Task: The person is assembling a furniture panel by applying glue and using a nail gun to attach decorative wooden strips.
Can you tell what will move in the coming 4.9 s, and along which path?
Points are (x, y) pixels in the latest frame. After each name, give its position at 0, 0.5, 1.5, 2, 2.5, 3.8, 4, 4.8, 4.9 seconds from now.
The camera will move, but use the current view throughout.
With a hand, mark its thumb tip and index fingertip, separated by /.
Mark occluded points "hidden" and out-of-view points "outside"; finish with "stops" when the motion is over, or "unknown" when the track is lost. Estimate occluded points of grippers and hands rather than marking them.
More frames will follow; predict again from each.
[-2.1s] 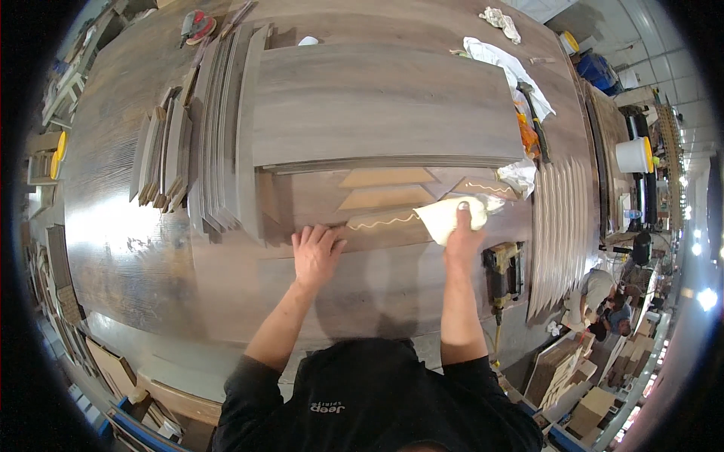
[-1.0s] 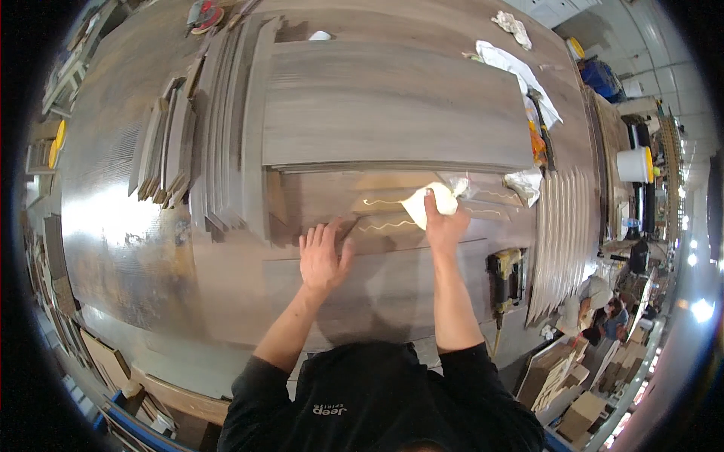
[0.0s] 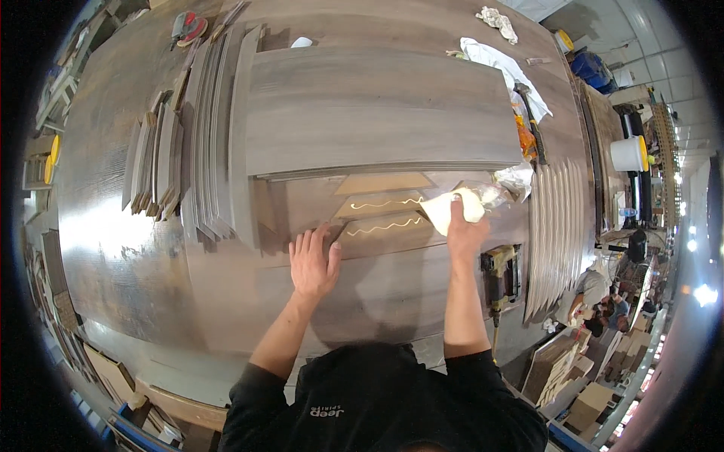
plastic bag of pale glue: (452, 209) (430, 209) (410, 187) (433, 189) (445, 186) (403, 325) (421, 337) (509, 161) (510, 162)
left hand: (335, 244)/(326, 223) (338, 241)/(327, 223) (339, 242)/(329, 225) (338, 243)/(328, 224) (337, 241)/(327, 223) (395, 344)/(399, 317) (417, 357)/(430, 326) (380, 294)/(382, 277) (378, 291)/(380, 275)
right hand: (455, 196)/(458, 195) (425, 198)/(436, 195) (404, 178)/(417, 179) (434, 179)/(446, 184) (447, 175)/(456, 178) (420, 344)/(422, 298) (407, 350)/(406, 311) (511, 174)/(518, 157) (512, 175)/(524, 159)

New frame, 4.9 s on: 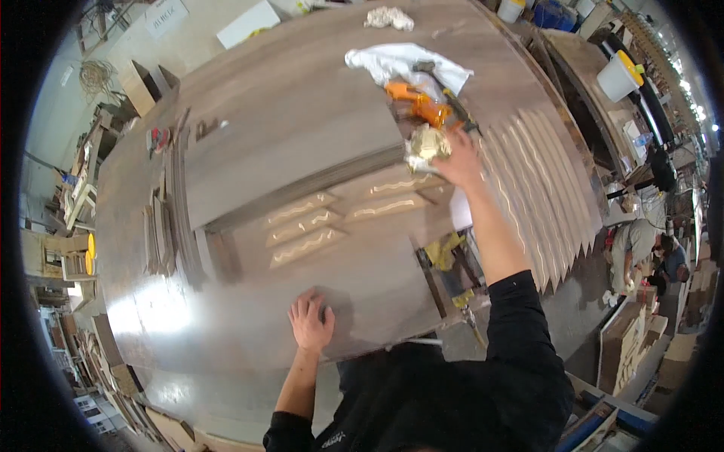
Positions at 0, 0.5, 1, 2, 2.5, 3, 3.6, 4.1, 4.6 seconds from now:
long mitered wooden strip: (511, 209) (511, 209) (511, 209) (498, 240) (442, 242) (244, 323) (303, 289) (310, 288) (294, 293)
left hand: (328, 307)/(322, 292) (326, 313)/(313, 289) (250, 333)/(233, 323) (446, 320)/(442, 296) (448, 313)/(434, 272) (211, 315)/(202, 317) (270, 320)/(260, 298) (276, 308)/(269, 286) (230, 309)/(225, 299)
right hand: (441, 155)/(448, 134) (446, 280)/(453, 261) (395, 320)/(406, 302) (513, 320)/(513, 308) (447, 375)/(447, 350) (383, 373)/(375, 355) (386, 265)/(398, 253) (395, 262)/(406, 249) (408, 250)/(414, 242)

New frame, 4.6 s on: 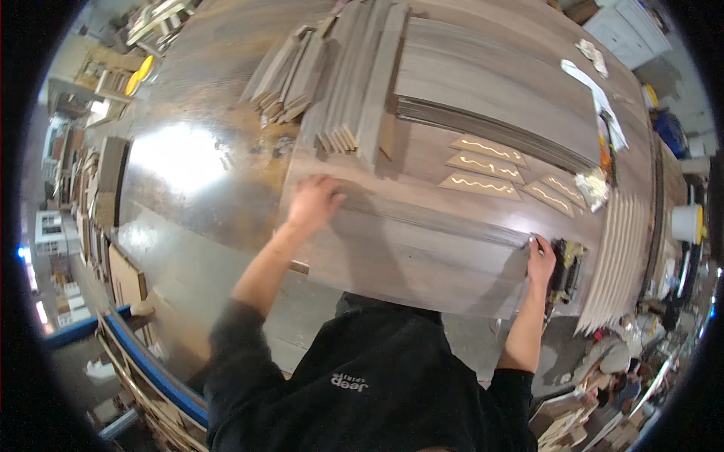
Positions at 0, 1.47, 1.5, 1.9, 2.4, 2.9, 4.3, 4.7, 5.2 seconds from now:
long mitered wooden strip: (424, 217) (445, 224) stops
long mitered wooden strip: (600, 262) (600, 262) (600, 262) (600, 262) (600, 262) (600, 262) (600, 262) (587, 255) (585, 249)
short trapezoid wooden strip: (481, 185) (471, 229) (475, 247) (459, 309) (518, 269) (517, 253) (508, 266) (519, 275) (519, 275)
left hand: (342, 197)/(339, 183) (463, 246)/(467, 229) (467, 266)/(466, 253) (467, 259)/(445, 313) (492, 237)/(502, 216) (498, 240)/(508, 220) (488, 232)/(498, 211) (493, 223)/(500, 203) (501, 237)/(511, 222)
right hand: (532, 238)/(535, 234) (517, 248)/(520, 230) (518, 259)/(520, 240) (464, 313)/(487, 293) (503, 293)/(521, 290) (504, 265)/(524, 257) (503, 255)/(517, 247) (568, 322)/(570, 331) (561, 316)/(571, 310)

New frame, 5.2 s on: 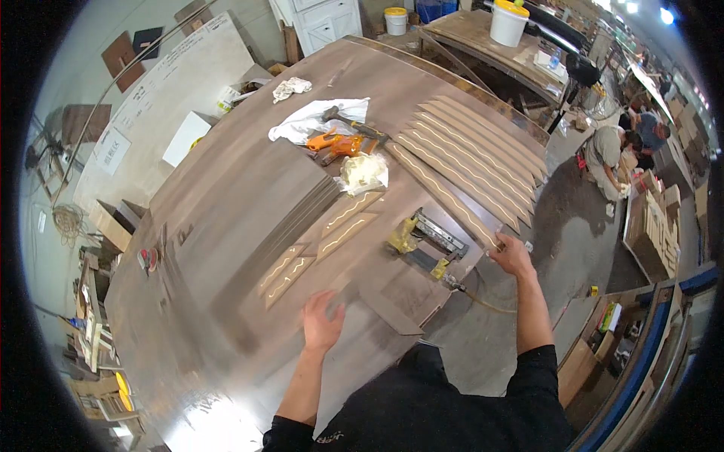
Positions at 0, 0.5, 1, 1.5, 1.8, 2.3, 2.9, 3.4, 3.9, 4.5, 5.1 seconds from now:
long mitered wooden strip: (443, 195) (378, 234) (353, 347) (359, 375) stops
short trapezoid wooden strip: (288, 280) (288, 280) (288, 280) (288, 280) (288, 280) (288, 280) (288, 280) (289, 280) (283, 315) (323, 411) (265, 396)
left hand: (341, 306)/(334, 291) (416, 314)/(389, 279) (313, 399)/(296, 377) (339, 407)/(330, 388) (342, 403)/(332, 385) (342, 404)/(335, 387) (348, 406)/(335, 387) (353, 404)/(339, 388) (335, 401)/(315, 390) (318, 418)/(308, 406) (284, 397)/(269, 398)
right hand: (494, 252)/(499, 236) (449, 360)/(439, 342) (405, 349)/(395, 352) (410, 338)/(419, 349) (407, 335)/(418, 342) (405, 336)/(424, 338) (405, 323)/(418, 316) (320, 271)/(311, 253) (309, 306)/(310, 296) (339, 382)/(352, 383) (271, 370)/(256, 363)

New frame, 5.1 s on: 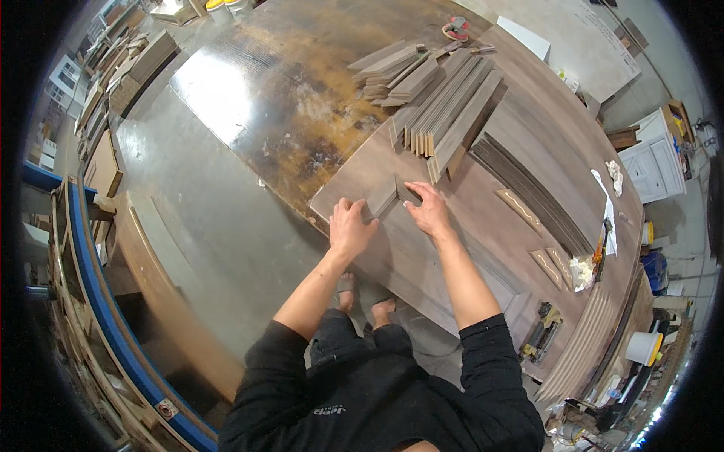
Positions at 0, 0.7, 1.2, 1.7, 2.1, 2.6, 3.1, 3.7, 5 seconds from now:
grey wooden panel: (436, 262) (436, 262) (436, 262) (438, 271) (431, 268) (445, 295) (445, 309) (453, 316) (460, 315)
yellow pneumatic nail gun: (541, 332) (541, 332) (541, 332) (541, 332) (541, 332) (541, 332) (541, 332) (541, 332) (451, 396)
long mitered wooden strip: (469, 243) (469, 243) (469, 243) (464, 240) (468, 245) (484, 277) (490, 300) (499, 309) (493, 308)
long mitered wooden strip: (402, 289) (402, 289) (402, 289) (414, 295) (402, 286) (409, 308) (411, 307) (422, 316) (429, 324)
short trapezoid wooden strip: (515, 312) (515, 312) (515, 312) (514, 316) (509, 316) (498, 333) (503, 332) stops
short trapezoid wooden strip: (379, 203) (381, 202) (373, 206) (375, 211) (370, 206) (391, 253) (418, 314) (437, 330) (422, 338)
left hand: (375, 222)/(362, 200) (378, 223)/(366, 202) (370, 218)/(359, 202) (363, 222)/(360, 209) (340, 210)/(336, 202) (412, 245)/(427, 228) (470, 341)/(479, 341) (471, 337)/(479, 338) (456, 344)/(476, 343)
right hand: (406, 203)/(408, 182) (408, 203)/(406, 183) (418, 205)/(428, 177) (495, 330)/(509, 324) (486, 324)/(501, 320) (469, 358)/(478, 362) (447, 339)/(458, 353) (455, 341)/(464, 354) (443, 399)/(453, 388)

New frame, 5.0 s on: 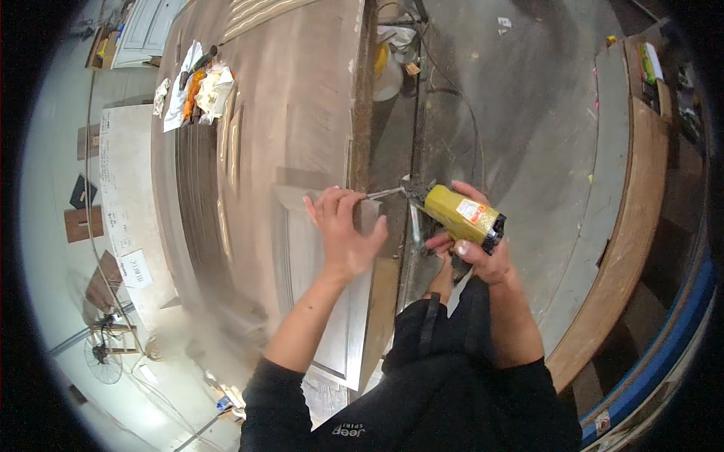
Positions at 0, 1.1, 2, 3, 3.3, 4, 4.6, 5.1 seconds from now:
grey wooden panel: (322, 282) (337, 296) (320, 277) (346, 259) (346, 255) (323, 255) (320, 262) (316, 260)
yellow pneumatic nail gun: (455, 215) (429, 236) (429, 159) (286, 91) stops
long mitered wooden strip: (281, 266) (286, 264) (279, 275) (292, 244) (294, 227) (276, 221) stops
long mitered wooden strip: (360, 299) (366, 299) (362, 290) (395, 288) (386, 297) (341, 308) (337, 313) (335, 312)
short trapezoid wooden strip: (308, 181) (309, 197) (325, 201) (408, 144) (444, 189) (413, 220) (410, 227) (403, 218)
short trapezoid wooden strip: (329, 379) (347, 363) hidden (308, 320) (278, 315) (244, 288) stops
left hand: (381, 222)/(362, 196) (370, 222)/(354, 196) (355, 250)/(322, 228) (302, 321)/(304, 318) (290, 301)/(282, 300) (356, 180)/(349, 172) (359, 188)/(346, 178) (389, 180)/(352, 171)
right hand: (455, 246)/(455, 181) (430, 262)/(420, 211) (424, 194)/(408, 111) (401, 124)/(394, 102) (416, 167)/(410, 141) (389, 187)/(377, 155) (383, 174)/(371, 144) (290, 116)/(259, 98)

